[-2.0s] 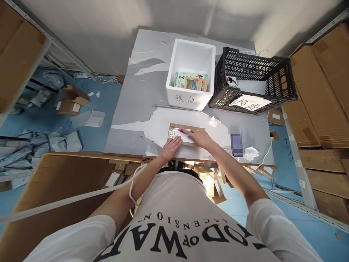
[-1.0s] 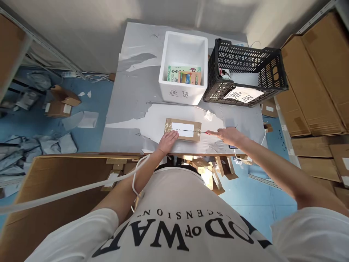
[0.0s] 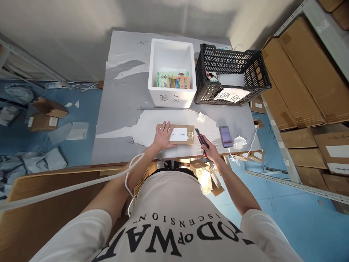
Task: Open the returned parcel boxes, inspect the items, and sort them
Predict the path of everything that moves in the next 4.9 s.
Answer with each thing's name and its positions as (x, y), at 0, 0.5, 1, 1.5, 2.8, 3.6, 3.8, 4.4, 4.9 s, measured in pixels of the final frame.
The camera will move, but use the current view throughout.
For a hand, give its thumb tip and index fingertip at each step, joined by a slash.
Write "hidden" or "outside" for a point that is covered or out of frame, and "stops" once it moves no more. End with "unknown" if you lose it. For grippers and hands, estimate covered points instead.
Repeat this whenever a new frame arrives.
red and black utility knife: (202, 140) (200, 141) (202, 149) (204, 151) (183, 115) (192, 146) (197, 138) (193, 120) (194, 132)
left hand: (177, 144)/(173, 125) (177, 144)/(173, 126) (177, 144)/(174, 125) (171, 133)/(171, 124) (168, 153)/(167, 151) (169, 119)/(170, 117) (162, 121)/(162, 119) (158, 139)/(153, 132) (174, 143)/(167, 125)
right hand: (202, 145)/(204, 136) (201, 146)/(202, 136) (205, 156)/(203, 147) (209, 158)/(209, 158) (184, 119)/(184, 118) (193, 149)/(192, 149) (199, 139)/(198, 140) (195, 124)/(196, 124) (197, 142)/(199, 132)

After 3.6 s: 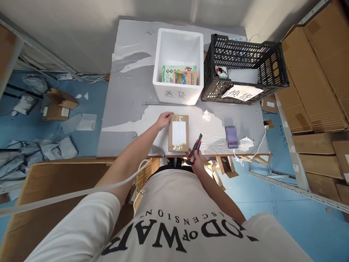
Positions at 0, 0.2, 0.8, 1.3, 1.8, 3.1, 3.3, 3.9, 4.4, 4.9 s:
red and black utility knife: (195, 148) (201, 141) (197, 121) (198, 134) (198, 133) (204, 137) (199, 132) (196, 149) stops
left hand: (173, 116)/(174, 114) (166, 118)/(166, 116) (161, 136)/(156, 129) (177, 141)/(171, 123) (178, 143)/(172, 124) (173, 147)/(174, 137) (174, 149)/(174, 137) (174, 150)/(175, 137) (174, 151)/(175, 137) (162, 145)/(165, 126)
right hand: (195, 149)/(194, 149) (202, 138)/(202, 139) (200, 123)/(201, 123) (201, 141)/(203, 132) (204, 142)/(203, 131) (207, 146)/(207, 137) (199, 134)/(201, 124) (183, 127)/(178, 125) (180, 115)/(182, 116) (180, 140)/(177, 128)

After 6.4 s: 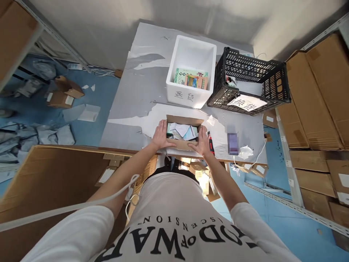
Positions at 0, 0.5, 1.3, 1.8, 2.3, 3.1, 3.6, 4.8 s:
crumpled white packing paper: (183, 131) (185, 131) (181, 124) (182, 128) (181, 132) (151, 119) (134, 127) (136, 130)
left hand: (176, 145)/(165, 121) (174, 135)/(181, 128) (169, 128)/(177, 125) (173, 128)/(177, 129) (173, 129)/(177, 129) (155, 119)/(152, 112) (139, 136)/(135, 126) (172, 145)/(175, 143)
right hand: (189, 142)/(200, 128) (197, 135)/(193, 133) (192, 137)/(188, 137) (175, 137)/(175, 139) (183, 136)/(180, 137) (167, 127)/(169, 109) (195, 137)/(194, 132) (181, 140)/(176, 134)

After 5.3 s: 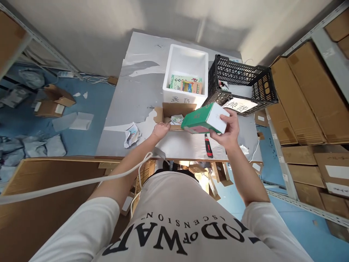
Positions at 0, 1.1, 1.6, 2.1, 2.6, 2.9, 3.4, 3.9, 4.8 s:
green product box: (204, 119) (189, 143) (188, 140) (188, 141) (188, 140) (188, 141) (186, 142) (186, 143) (193, 148)
cream white bottle with strap: hidden hidden hidden hidden (186, 141) (186, 141) (186, 142) (196, 128) (202, 132)
left hand: (166, 126)/(169, 127) (191, 153)/(188, 134) (184, 141)/(187, 131) (180, 142)/(185, 135) (189, 148)/(185, 135) (187, 148)/(185, 136) (187, 148)/(186, 137) (190, 150)/(183, 129) (201, 158)/(189, 142)
right hand: (209, 131)/(217, 118) (197, 136)/(200, 128) (197, 148)/(186, 145) (195, 147)/(186, 145) (198, 149)/(193, 148) (188, 143)/(189, 139) (186, 147)/(188, 139) (206, 123)/(207, 113) (221, 113)/(215, 105)

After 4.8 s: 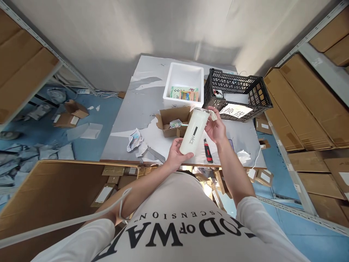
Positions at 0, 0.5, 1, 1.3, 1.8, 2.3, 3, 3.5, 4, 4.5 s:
green product box: (183, 135) (183, 135) (183, 135) (183, 135) (183, 135) (183, 135) (182, 142) (182, 143) stops
cream white bottle with strap: (195, 132) (198, 132) (192, 131) (196, 133) (192, 134) (190, 135) (188, 136) (184, 144) (186, 145) hidden
left hand: (194, 154)/(183, 141) (186, 147)/(197, 149) (194, 153)/(180, 142) (180, 146)/(191, 148) (192, 158)/(180, 146) (183, 153)/(173, 137) (187, 150)/(182, 137) (186, 152)/(180, 139) (186, 153)/(182, 144) (188, 154)/(186, 144)
right hand: (210, 113)/(206, 107) (209, 108)/(201, 106) (203, 115)/(201, 109) (209, 113)/(202, 109) (201, 121)/(200, 114) unknown

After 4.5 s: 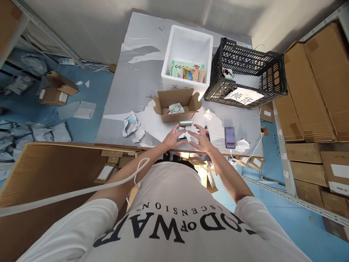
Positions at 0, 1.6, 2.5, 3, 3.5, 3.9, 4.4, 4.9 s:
brown cardboard parcel box: (177, 105) (177, 105) (177, 105) (177, 105) (177, 105) (176, 105) (177, 122) (178, 125)
green product box: (185, 133) (182, 133) (221, 90) (239, 69) (241, 69) (233, 70) stops
left hand: (188, 143)/(187, 132) (181, 143)/(177, 127) (165, 136)/(163, 131) (162, 146)/(159, 142) (164, 133)/(160, 130) (168, 125)/(163, 120) (161, 130)/(160, 128) (159, 132)/(160, 130)
right hand: (190, 141)/(188, 131) (181, 141)/(182, 135) unknown

